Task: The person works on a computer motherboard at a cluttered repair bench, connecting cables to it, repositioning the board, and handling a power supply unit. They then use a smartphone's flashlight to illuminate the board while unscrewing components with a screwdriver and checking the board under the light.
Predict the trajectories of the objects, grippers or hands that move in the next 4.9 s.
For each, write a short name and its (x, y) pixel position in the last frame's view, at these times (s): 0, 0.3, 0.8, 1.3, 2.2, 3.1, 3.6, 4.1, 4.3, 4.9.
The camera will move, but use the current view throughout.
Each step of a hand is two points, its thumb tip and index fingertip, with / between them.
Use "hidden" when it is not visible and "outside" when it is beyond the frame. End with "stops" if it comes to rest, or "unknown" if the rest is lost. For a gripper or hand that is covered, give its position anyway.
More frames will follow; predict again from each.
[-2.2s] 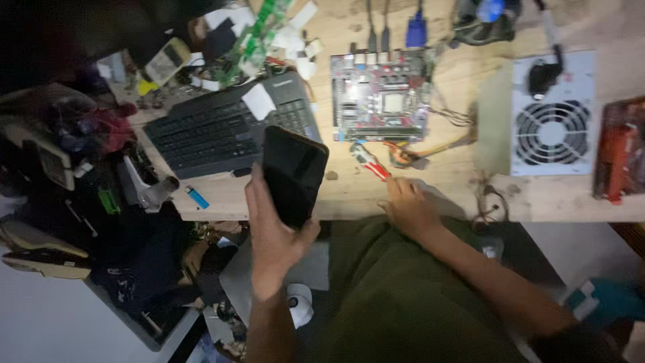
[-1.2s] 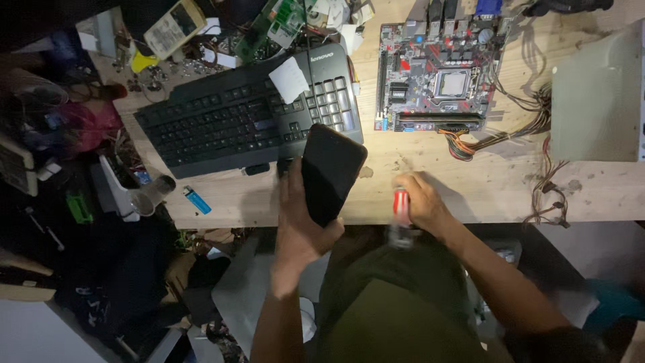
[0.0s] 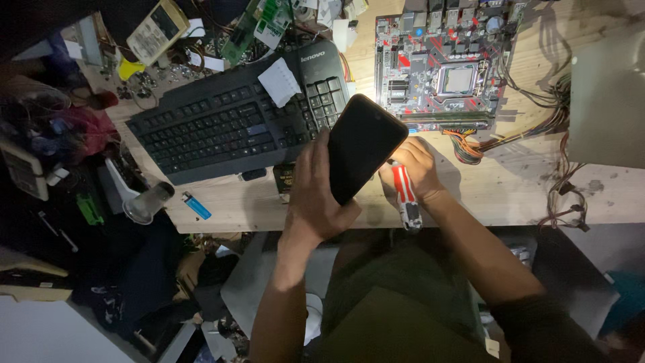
black smartphone: (363, 146) (364, 149) (342, 157) (335, 159) (346, 162) (346, 165) (420, 177) (451, 142) (446, 147) (421, 168)
red and white screwdriver: (405, 192) (411, 193) (386, 152) (384, 145) hidden (396, 171) (402, 165) stops
left hand: (350, 199)/(321, 129) (350, 201)/(322, 131) (334, 210)/(300, 143) (325, 210)/(294, 143) (333, 211)/(306, 141) (337, 215)/(306, 148) (408, 225)/(407, 175) (382, 124)/(382, 109) (380, 117)/(380, 103) (378, 122)/(385, 111)
right hand: (382, 162)/(387, 154) (384, 161)/(390, 155) (396, 139)/(393, 117) (400, 138)/(393, 121) (396, 129)/(398, 117) (415, 170)/(413, 153) (400, 231)/(451, 176) (433, 188)/(485, 138) (428, 184)/(479, 143) (415, 196)/(445, 159)

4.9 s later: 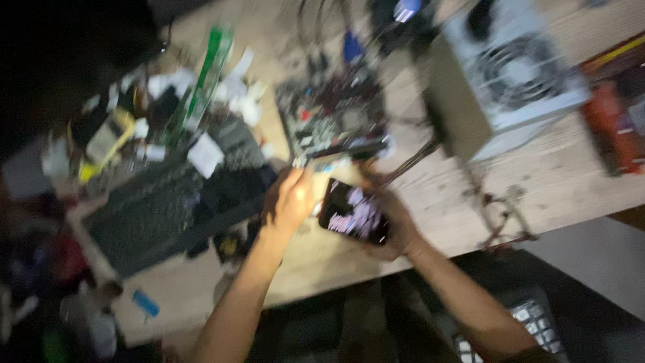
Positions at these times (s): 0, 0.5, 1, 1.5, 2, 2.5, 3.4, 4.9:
black smartphone: (355, 213) (341, 234) (365, 211) (372, 177) (364, 176) (368, 178) (372, 174) (376, 232)
left hand: (308, 181)/(311, 170) (311, 194)/(309, 183) (318, 181)/(317, 171) (318, 169)/(313, 156) (317, 167)/(315, 164) (314, 169)/(312, 170) (324, 175)/(322, 174) (323, 182)/(321, 178)
right hand: (361, 245)/(370, 197) (361, 261)/(358, 215) (363, 243)/(369, 190) (370, 218)/(393, 162) (363, 220)/(385, 164) (363, 220)/(388, 166) (383, 223)/(401, 146) (386, 263)/(403, 210)

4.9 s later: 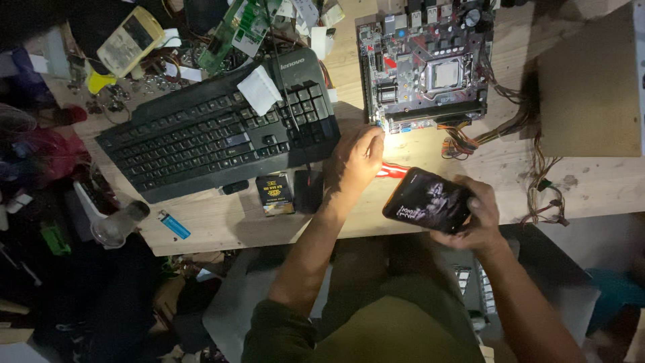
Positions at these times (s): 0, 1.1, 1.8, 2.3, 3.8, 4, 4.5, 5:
black smartphone: (430, 202) (427, 171) (425, 169) (436, 165) (430, 107) (430, 106) (426, 109) (427, 112)
red and white screwdriver: (390, 170) (390, 170) (390, 170) (390, 170) (334, 134) (327, 132) (335, 133) (343, 128)
left hand: (379, 136)/(378, 132) (379, 132)/(378, 128) (385, 140)/(382, 127) (382, 180)/(373, 175) (368, 118)/(355, 121) (365, 115)/(353, 117) (367, 116)/(352, 113) (361, 116)/(349, 113)
right hand: (426, 226)/(474, 193) (419, 204)/(455, 153) (417, 202)/(455, 153) (422, 199)/(465, 151) (432, 162)/(472, 98) (431, 161)/(473, 97) (429, 160)/(470, 97) (426, 162)/(463, 100)

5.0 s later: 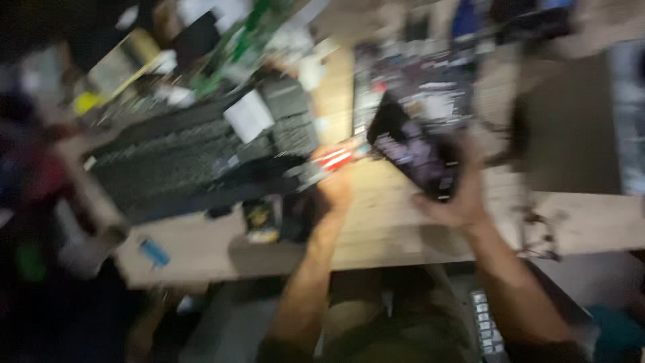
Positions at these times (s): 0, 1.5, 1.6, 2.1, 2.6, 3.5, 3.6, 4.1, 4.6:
black smartphone: (414, 147) (423, 217) (440, 229) (478, 231) (472, 226) stops
red and white screwdriver: (330, 161) (361, 243) (362, 240) (380, 231) (386, 230) stops
left hand: (349, 150)/(336, 146) (338, 242)/(347, 229) (339, 240)/(348, 227) (363, 241)/(362, 211) (360, 233)/(363, 208) (426, 144)/(413, 139) (437, 129)/(429, 126) (444, 121)/(437, 118) (444, 119)/(437, 116)
right hand: (415, 197)/(449, 136) (442, 260)/(458, 202) (455, 271)/(472, 215) (469, 266)/(496, 207) (466, 257)/(502, 192) (465, 263)/(502, 189) (465, 263)/(502, 187) (470, 270)/(502, 193) (473, 270)/(505, 191)

